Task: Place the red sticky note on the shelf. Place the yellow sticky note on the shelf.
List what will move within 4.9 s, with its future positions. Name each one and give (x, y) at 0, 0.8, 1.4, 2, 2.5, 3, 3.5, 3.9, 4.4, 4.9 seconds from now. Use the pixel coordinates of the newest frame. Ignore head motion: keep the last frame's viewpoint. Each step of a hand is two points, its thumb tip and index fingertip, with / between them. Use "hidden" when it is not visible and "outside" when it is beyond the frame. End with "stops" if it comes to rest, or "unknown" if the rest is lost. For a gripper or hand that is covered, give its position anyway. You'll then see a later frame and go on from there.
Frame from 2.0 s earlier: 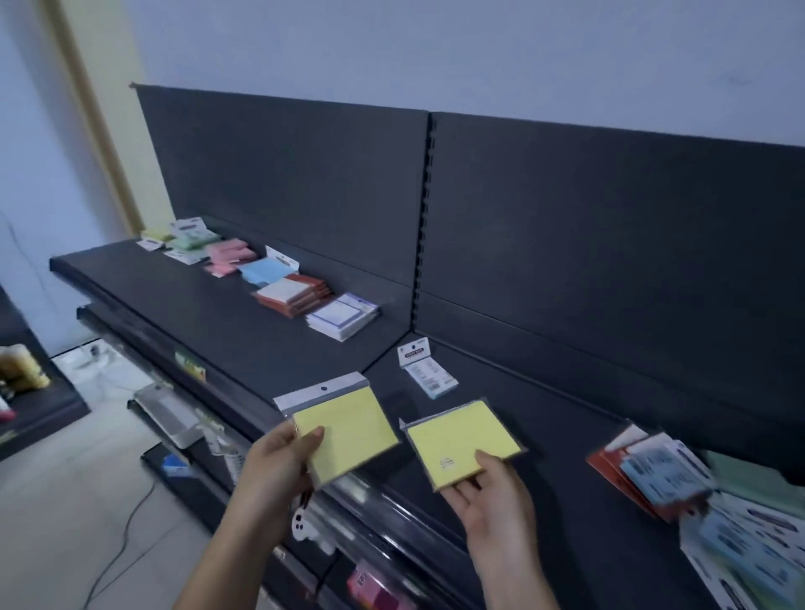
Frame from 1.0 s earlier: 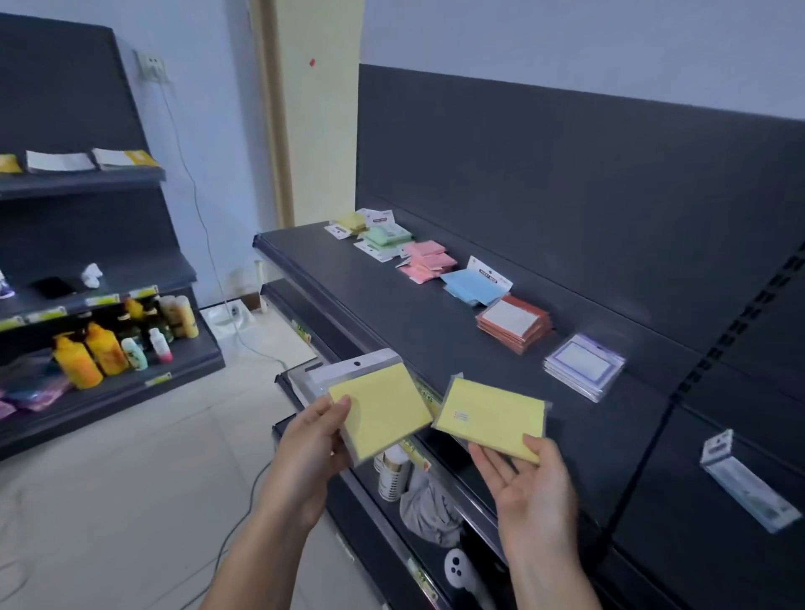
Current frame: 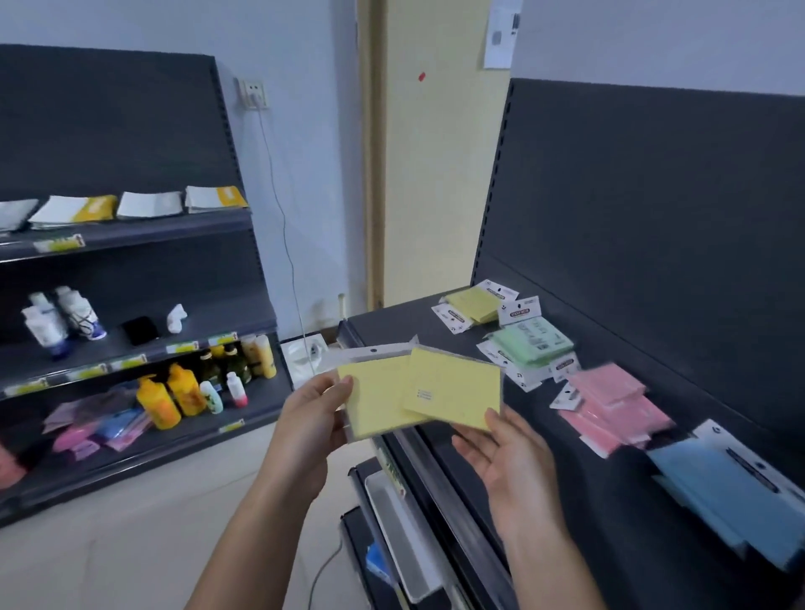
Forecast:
yellow sticky note pack with white header: (377, 392) (429, 261) (462, 291) (456, 280) hidden hidden hidden hidden hidden hidden
yellow sticky note pack: (453, 387) (472, 279) (487, 298) (482, 294) stops
left hand: (350, 378)/(366, 379) (432, 265)/(443, 263) (460, 273)/(472, 274) (559, 356)/(576, 361) unknown
right hand: (483, 412)/(476, 394) (477, 291)/(477, 281) (480, 297)/(498, 307) (596, 422)/(621, 407) unknown

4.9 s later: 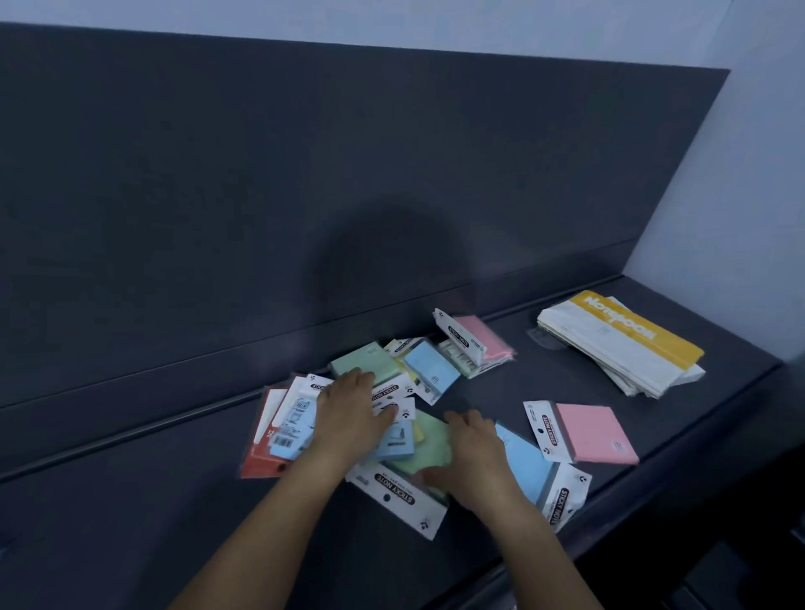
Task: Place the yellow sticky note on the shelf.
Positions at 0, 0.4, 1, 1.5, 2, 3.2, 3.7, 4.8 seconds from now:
large green sticky note pack: (418, 455) (429, 460) (458, 419) (332, 485) outside hidden hidden hidden
square green sticky note pack: (367, 366) (368, 376) (334, 370) (274, 431) outside hidden hidden hidden
left hand: (395, 396)/(376, 373) (358, 386)/(358, 382) (295, 355)/(305, 366) (271, 449)/(289, 436) outside unknown
right hand: (415, 468)/(438, 413) (440, 427)/(449, 425) (472, 423)/(485, 419) (322, 514)/(341, 461) outside unknown

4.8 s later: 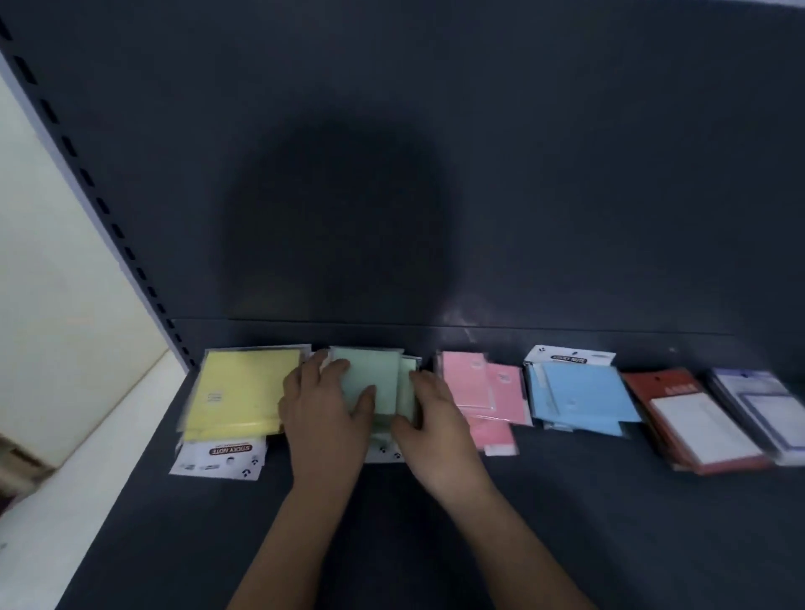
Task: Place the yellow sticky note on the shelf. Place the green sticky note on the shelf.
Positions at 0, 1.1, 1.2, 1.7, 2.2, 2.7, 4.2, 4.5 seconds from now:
left hand: (367, 389)/(345, 365) outside outside outside outside outside outside outside
right hand: (400, 411)/(393, 369) outside outside outside outside outside outside outside

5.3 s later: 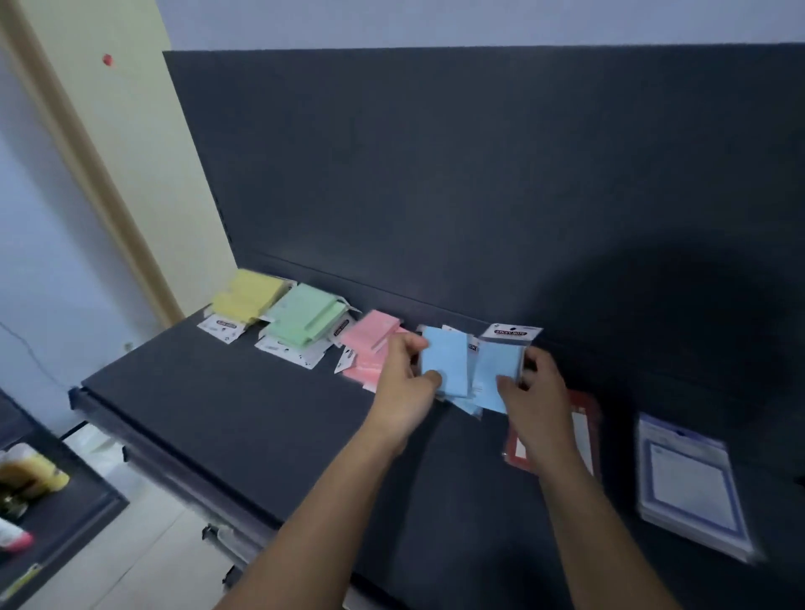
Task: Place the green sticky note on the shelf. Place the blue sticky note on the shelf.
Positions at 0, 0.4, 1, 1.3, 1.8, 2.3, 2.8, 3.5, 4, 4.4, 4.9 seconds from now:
left hand: (432, 376)/(432, 347) (433, 365)/(437, 346) (451, 385)/(459, 355) (633, 526)/(649, 472) unknown
right hand: (500, 379)/(507, 347) (482, 379)/(498, 359) (515, 402)/(519, 378) outside/(752, 587) unknown

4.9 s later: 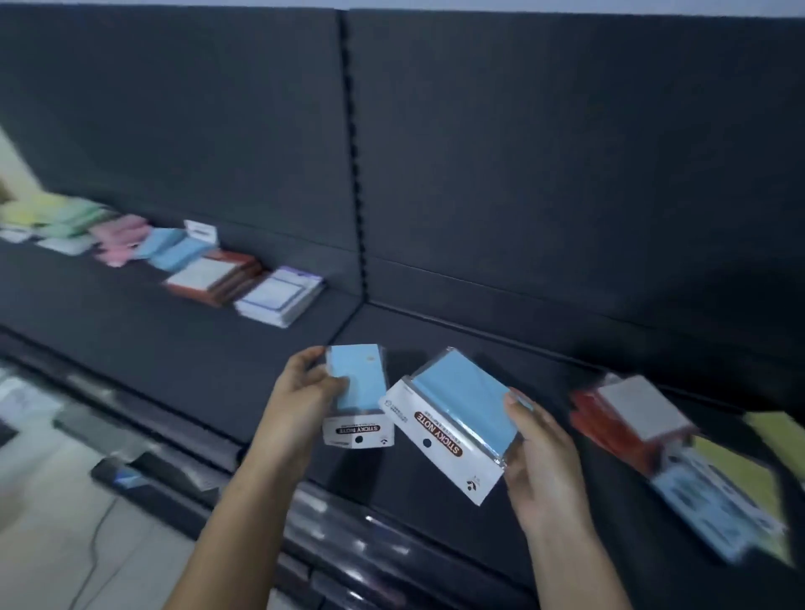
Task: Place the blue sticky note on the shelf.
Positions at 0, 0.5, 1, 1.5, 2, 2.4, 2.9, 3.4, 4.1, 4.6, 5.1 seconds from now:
small blue sticky note pack: (356, 390) outside outside outside (135, 240) (172, 251) (171, 241) stops
large blue sticky note pack: (455, 415) (82, 397) outside (58, 265) (176, 251) (187, 255) (186, 245) stops
left hand: (343, 380)/(336, 348) outside outside outside (95, 219)/(99, 208) (140, 231)/(140, 218) (136, 246)/(138, 233) (218, 391)/(238, 373) (484, 498)/(502, 474) (665, 501)/(677, 461) outside/(800, 448)
right hand: (501, 399)/(495, 389) (91, 379)/(90, 366) outside/(4, 297) (65, 253)/(59, 237) (157, 229)/(180, 221) (167, 239)/(182, 223) (164, 260)/(163, 252) (222, 456)/(247, 437) (501, 596)/(531, 575) (714, 571)/(734, 551) outside

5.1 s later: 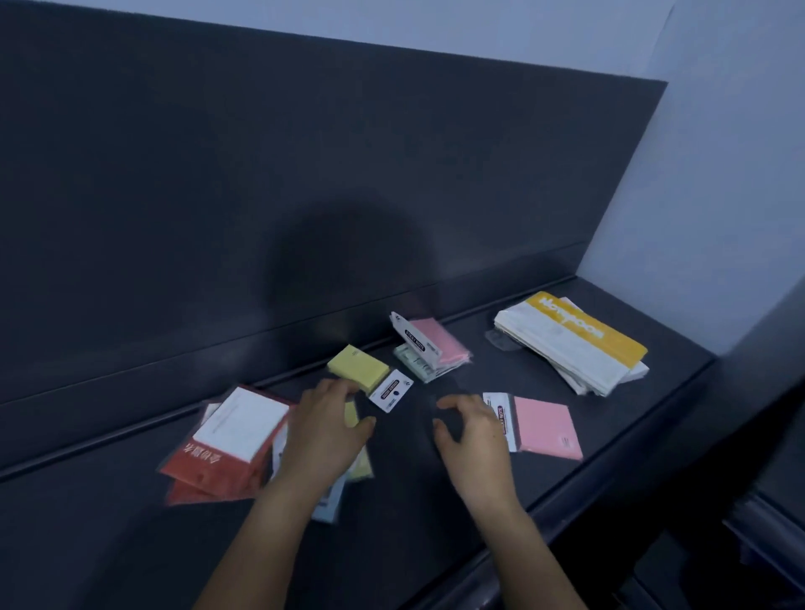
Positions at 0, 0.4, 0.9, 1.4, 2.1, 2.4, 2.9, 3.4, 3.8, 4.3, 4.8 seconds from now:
pink sticky note pack: (540, 426) (542, 429) (496, 426) (453, 433) (410, 462) (411, 453) (404, 452) (420, 453) (420, 453) hidden hidden
pink sticky note pack: (435, 341) (435, 341) (433, 342) (386, 360) (328, 427) (343, 423) (344, 426) (346, 413) (245, 405) hidden hidden
pale pink sticky note pack with barcode: hidden hidden hidden (356, 335) (284, 440) (289, 444) (297, 451) (295, 440) (32, 522) hidden hidden
left hand: (372, 408)/(360, 378) (419, 391)/(402, 370) (430, 344)/(416, 357) (343, 344)/(355, 352) (264, 403)/(248, 402) (256, 411)/(245, 401) (313, 418)/(274, 406) (296, 407)/(280, 391) outside unknown
right hand: (438, 417)/(435, 398) (485, 407)/(509, 377) (503, 448)/(477, 385) (423, 423)/(456, 390) (397, 433)/(423, 410) (417, 411)/(428, 424) (421, 426)/(432, 393) (337, 425)/(363, 368) (230, 408)/(236, 383) unknown

